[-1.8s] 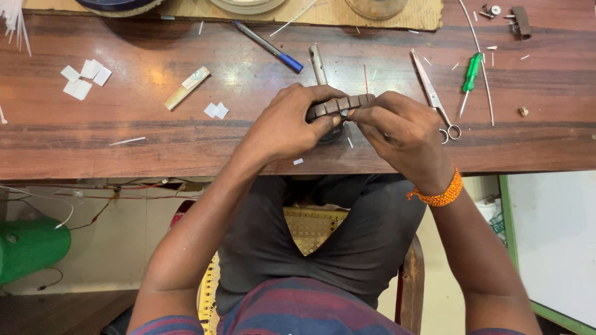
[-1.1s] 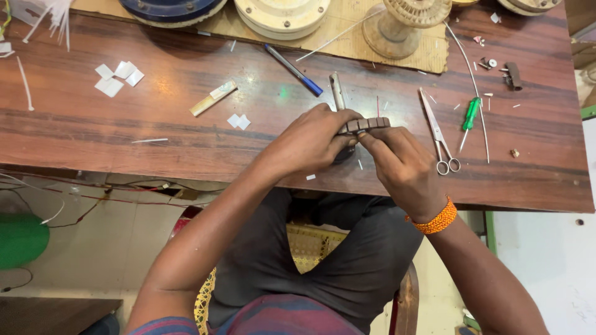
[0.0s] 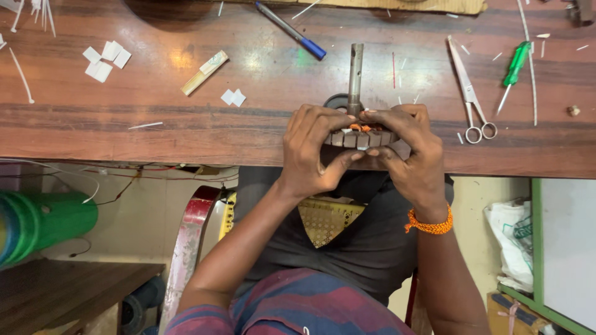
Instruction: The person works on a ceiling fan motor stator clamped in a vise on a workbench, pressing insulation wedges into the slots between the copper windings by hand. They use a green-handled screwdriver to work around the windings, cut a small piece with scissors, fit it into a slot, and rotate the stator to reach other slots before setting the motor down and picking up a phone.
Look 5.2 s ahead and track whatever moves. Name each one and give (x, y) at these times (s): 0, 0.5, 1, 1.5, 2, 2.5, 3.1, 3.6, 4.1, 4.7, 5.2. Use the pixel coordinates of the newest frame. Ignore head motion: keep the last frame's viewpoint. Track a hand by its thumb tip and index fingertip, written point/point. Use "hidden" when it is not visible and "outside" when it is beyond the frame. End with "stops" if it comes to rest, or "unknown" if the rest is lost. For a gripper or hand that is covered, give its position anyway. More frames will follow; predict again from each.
fan motor stator with copper windings and shaft: (360, 138) (359, 143) (359, 141) (373, 105) (373, 102) (355, 105) (348, 106) (343, 110) (344, 109) (359, 106) (362, 106)
green-handled screwdriver: (513, 72) (513, 72) (513, 72) (513, 72) (513, 72) (518, 60) (425, 80) (396, 80) (411, 92) (509, 86) (466, 91)
left hand: (360, 154)/(348, 120) (357, 157)/(350, 131) (359, 151)/(349, 128) (370, 120)/(372, 94) (366, 121)/(365, 78) (346, 117)/(338, 90) (348, 121)/(341, 84) (355, 121)/(343, 83) (349, 119)/(343, 90) (358, 115)/(353, 90) (355, 119)/(352, 90)
right hand: (368, 150)/(373, 112) (366, 152)/(369, 127) (380, 150)/(372, 124) (381, 115)/(390, 70) (570, 47)/(561, 42) (501, 65)/(527, 31) (396, 99)/(466, 18) (364, 86)/(405, 57) (378, 96)/(395, 84) (520, 86)/(516, 76) (461, 93)/(471, 81)

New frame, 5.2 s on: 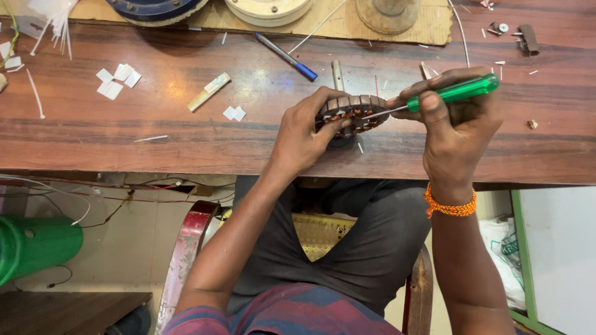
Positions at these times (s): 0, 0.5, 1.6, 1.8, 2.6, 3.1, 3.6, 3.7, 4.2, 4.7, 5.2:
fan motor stator with copper windings and shaft: (352, 112) (346, 123) (346, 117) (340, 119) (331, 114) (345, 118) (346, 126) (348, 126) (350, 124) (352, 121) (354, 121)
green-handled screwdriver: (436, 98) (415, 120) (337, 179) (363, 220) (436, 198) (511, 208) (404, 176) (400, 171) (402, 156) (401, 162) (427, 152)
left hand: (346, 123)/(342, 98) (334, 136)/(344, 103) (347, 140)/(358, 97) (326, 132)/(356, 89) (328, 132)/(330, 87) (342, 131)/(336, 77) (338, 138)/(358, 91) (338, 137)/(355, 115) (337, 133)/(355, 114) stops
right hand: (429, 92)/(436, 84) (401, 127)/(401, 102) (337, 176)/(330, 158) (357, 219)/(348, 213) (429, 197)/(435, 186) (504, 204)/(515, 200) (389, 170)/(402, 162) (387, 166)/(400, 159) (386, 148)/(404, 139) (378, 151)/(390, 146) (415, 148)/(430, 141)

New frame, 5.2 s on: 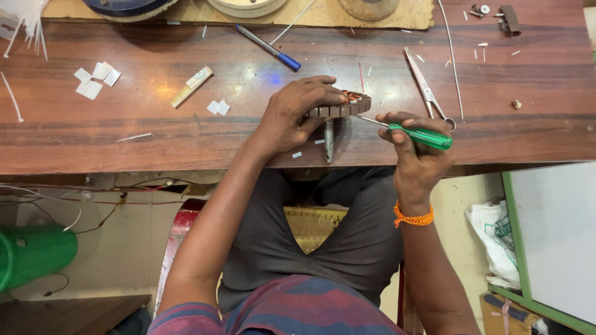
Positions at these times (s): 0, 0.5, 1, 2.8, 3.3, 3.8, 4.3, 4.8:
green-handled screwdriver: (408, 133) (406, 130) (385, 153) (476, 68) (476, 68) (476, 68) (476, 68) hidden
black smartphone: hidden hidden hidden hidden hidden hidden (266, 237) (236, 195)
left hand: (318, 119)/(339, 98) (333, 119)/(348, 93) (329, 114)/(354, 93) (305, 264)/(306, 245) (301, 283)/(304, 250) (288, 264)/(296, 225) (189, 238)/(236, 187) (179, 209)/(244, 176)
right hand: (396, 129)/(411, 122) (393, 126)/(407, 116) (372, 142)/(385, 137) unknown

